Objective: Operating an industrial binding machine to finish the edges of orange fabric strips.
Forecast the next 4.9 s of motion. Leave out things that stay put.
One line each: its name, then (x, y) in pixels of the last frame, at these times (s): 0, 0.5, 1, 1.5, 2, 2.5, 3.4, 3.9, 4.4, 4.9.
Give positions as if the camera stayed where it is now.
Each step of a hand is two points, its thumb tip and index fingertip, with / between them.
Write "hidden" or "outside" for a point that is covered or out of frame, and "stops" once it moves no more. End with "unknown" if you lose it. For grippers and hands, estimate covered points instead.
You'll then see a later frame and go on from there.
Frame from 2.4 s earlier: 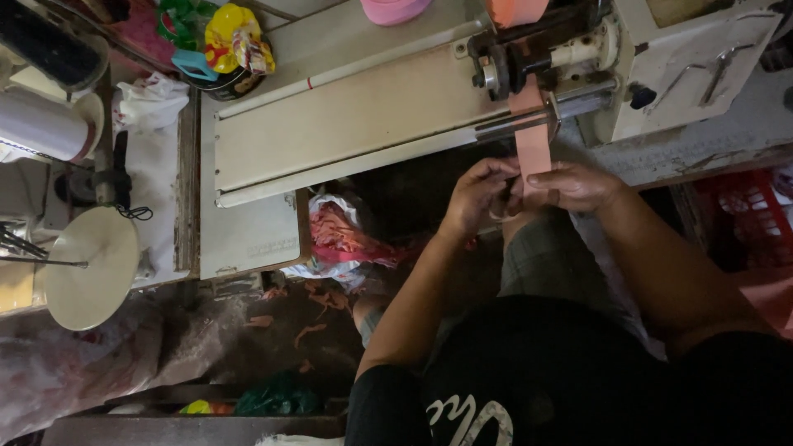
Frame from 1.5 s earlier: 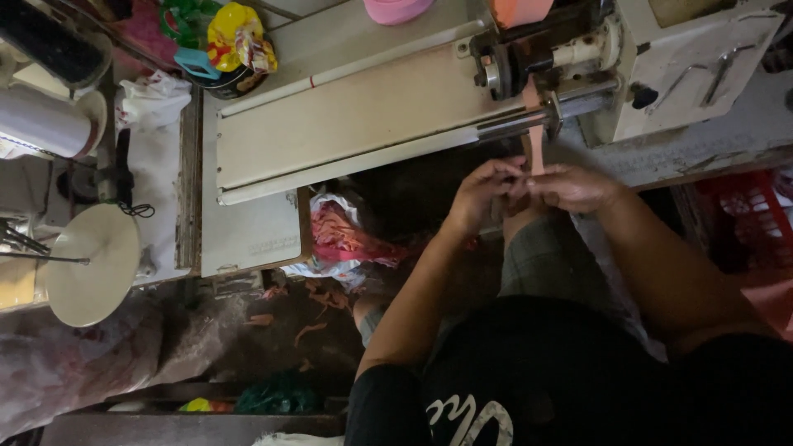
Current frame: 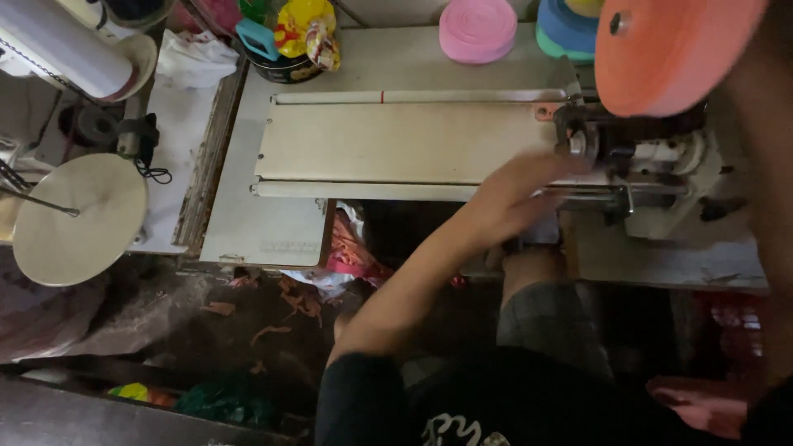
roll of orange fabric binding: (675, 47) (733, 61) (690, 43) (306, 65) (31, 132) outside outside (41, 159) outside (91, 136)
left hand: (562, 193)/(588, 164) outside outside (280, 42)/(272, 7) outside outside outside outside outside (400, 231)/(413, 220)

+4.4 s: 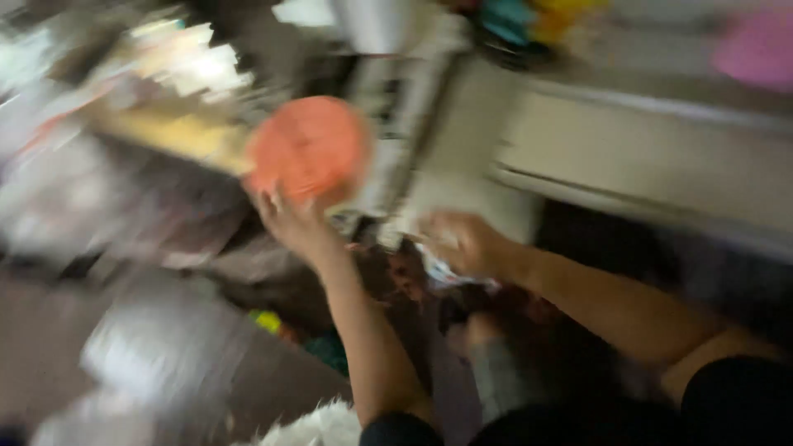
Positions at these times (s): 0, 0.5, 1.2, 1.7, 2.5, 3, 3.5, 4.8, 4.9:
roll of orange fabric binding: (310, 151) (420, 72) stops
thin orange fabric scrap: hidden hidden hidden hidden hidden hidden outside (713, 345) (667, 320)
left hand: (315, 192)/(276, 183) outside outside outside outside outside outside (768, 333)/(770, 343) (711, 302)/(729, 282)
right hand: (422, 252)/(423, 235) outside outside unknown

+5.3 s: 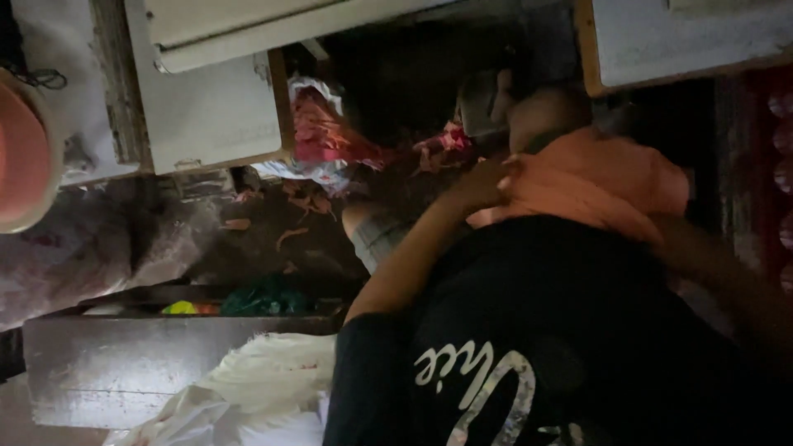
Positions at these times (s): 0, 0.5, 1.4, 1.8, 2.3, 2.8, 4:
large orange fabric piece: (589, 183) (450, 175) (297, 292) (308, 264) (295, 257) (301, 261) (297, 265)
left hand: (513, 192)/(523, 168) (361, 214)/(365, 191) (260, 327)/(282, 307) (275, 273)/(278, 262) (309, 262)/(292, 266) (284, 280)/(270, 260) (305, 220)/(292, 221)
right hand: (630, 231)/(623, 238) (574, 150)/(543, 95) (272, 271)/(233, 254) (286, 216)/(271, 210) (273, 196)/(263, 194) (306, 235)/(292, 216) (273, 216)/(302, 231)

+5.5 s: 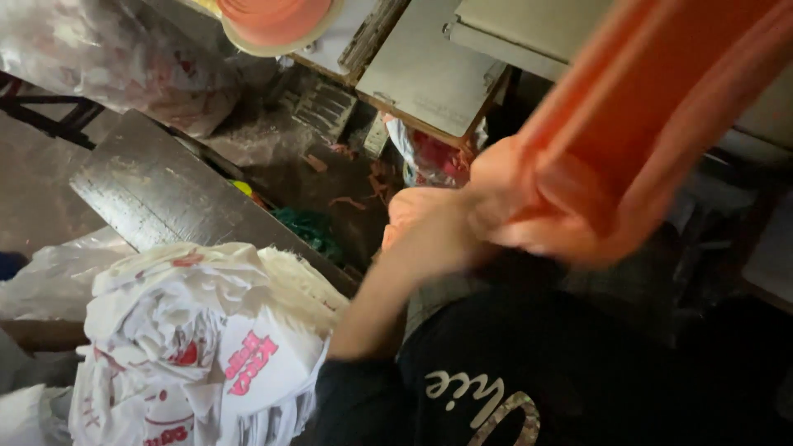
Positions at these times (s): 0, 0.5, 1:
large orange fabric piece: (601, 149) (586, 100) (613, 101)
left hand: (493, 240)/(496, 230) (449, 64)/(448, 56) (484, 31)/(472, 45)

